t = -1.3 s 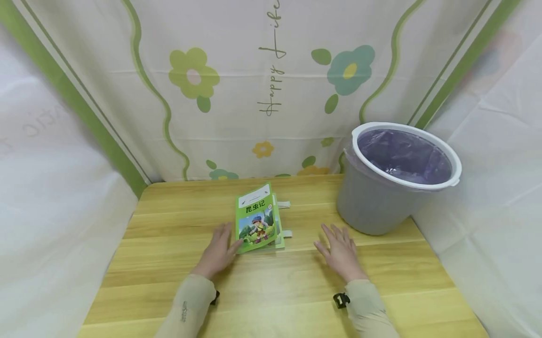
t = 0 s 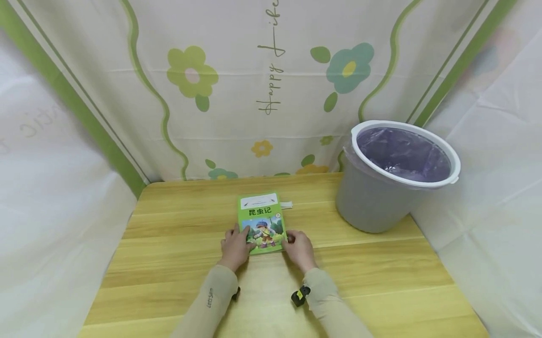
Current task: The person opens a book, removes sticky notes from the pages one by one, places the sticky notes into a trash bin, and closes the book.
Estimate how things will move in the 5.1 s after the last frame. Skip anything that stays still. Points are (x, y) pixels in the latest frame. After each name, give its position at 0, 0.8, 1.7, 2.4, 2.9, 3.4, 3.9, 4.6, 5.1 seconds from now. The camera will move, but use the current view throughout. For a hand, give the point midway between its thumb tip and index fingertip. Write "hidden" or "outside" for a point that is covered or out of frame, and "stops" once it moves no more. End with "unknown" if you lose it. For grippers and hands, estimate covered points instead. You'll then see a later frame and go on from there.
green paperback book: (261, 223) (258, 222) (252, 219) (244, 224) stops
left hand: (252, 237) (236, 223) (204, 211) (206, 212) (223, 215) (233, 219) (240, 225) stops
right hand: (282, 239) (266, 232) (237, 237) (229, 252) (230, 255) (231, 257) (256, 240) (282, 226) (265, 228)

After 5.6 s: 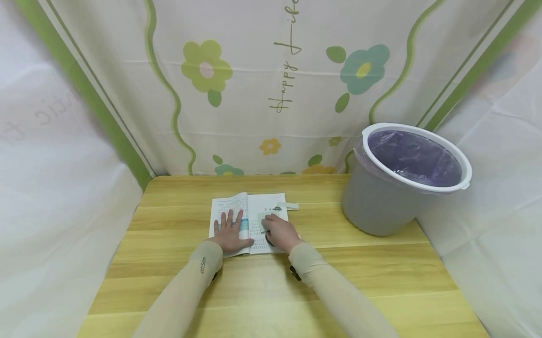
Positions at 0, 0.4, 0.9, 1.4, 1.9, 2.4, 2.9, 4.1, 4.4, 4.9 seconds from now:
pale green square sticky note: (266, 219) (266, 219) (267, 218) (267, 216) (269, 214) (270, 210) (273, 206) (303, 191) (319, 187) (368, 175)
right hand: (264, 228) (265, 227) (268, 228) (271, 221) (274, 215) (277, 210) (281, 206) (312, 191) (330, 187) (383, 178)

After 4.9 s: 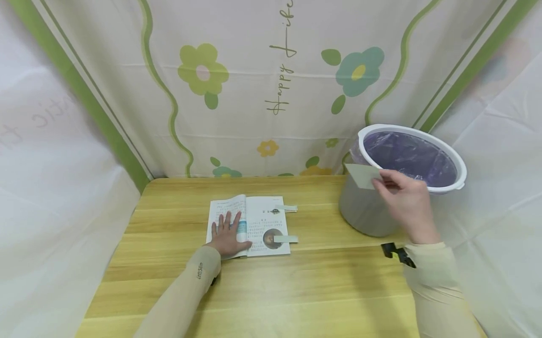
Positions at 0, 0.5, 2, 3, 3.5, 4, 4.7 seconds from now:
pale green square sticky note: (363, 176) (410, 162) (398, 161) hidden hidden hidden hidden
right hand: (378, 178) (428, 164) (411, 157) (410, 145) (394, 167) (357, 211) (334, 242)

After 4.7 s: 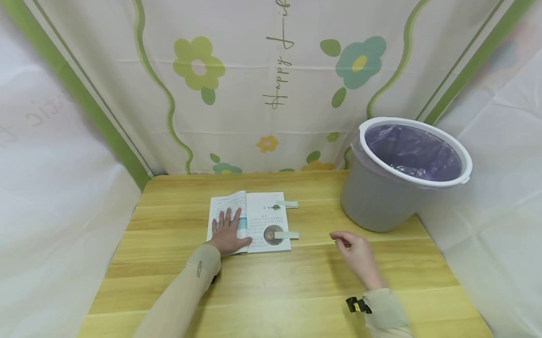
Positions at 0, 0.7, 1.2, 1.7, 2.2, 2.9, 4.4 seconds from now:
left hand: (245, 225) (245, 225) (260, 233) (263, 235) unknown
right hand: (334, 239) (314, 247) (295, 241) (292, 239) (289, 238) (289, 236) (290, 229)

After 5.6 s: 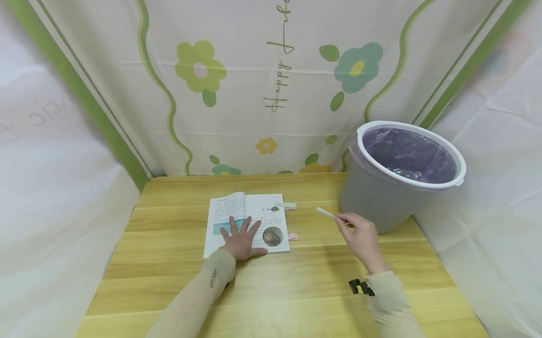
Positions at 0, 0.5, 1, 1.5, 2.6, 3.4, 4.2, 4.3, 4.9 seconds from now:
pale green sticky strip: (327, 213) (381, 186) (423, 152) (420, 145) hidden hidden hidden hidden hidden
right hand: (338, 220) (398, 196) (445, 161) (440, 149) (419, 150) (337, 182) (301, 201) (298, 203) (286, 207)

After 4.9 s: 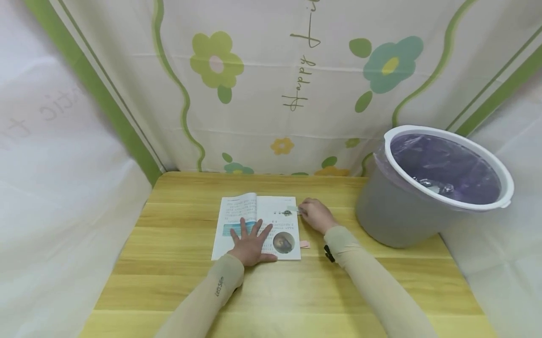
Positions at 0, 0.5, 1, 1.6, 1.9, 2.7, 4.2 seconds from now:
pale green sticky strip: (295, 208) (293, 208) (294, 208) (295, 206) (295, 205) (295, 203) (326, 216)
right hand: (300, 212) (300, 210) (300, 209) (302, 206) (302, 205) (303, 204) (335, 222)

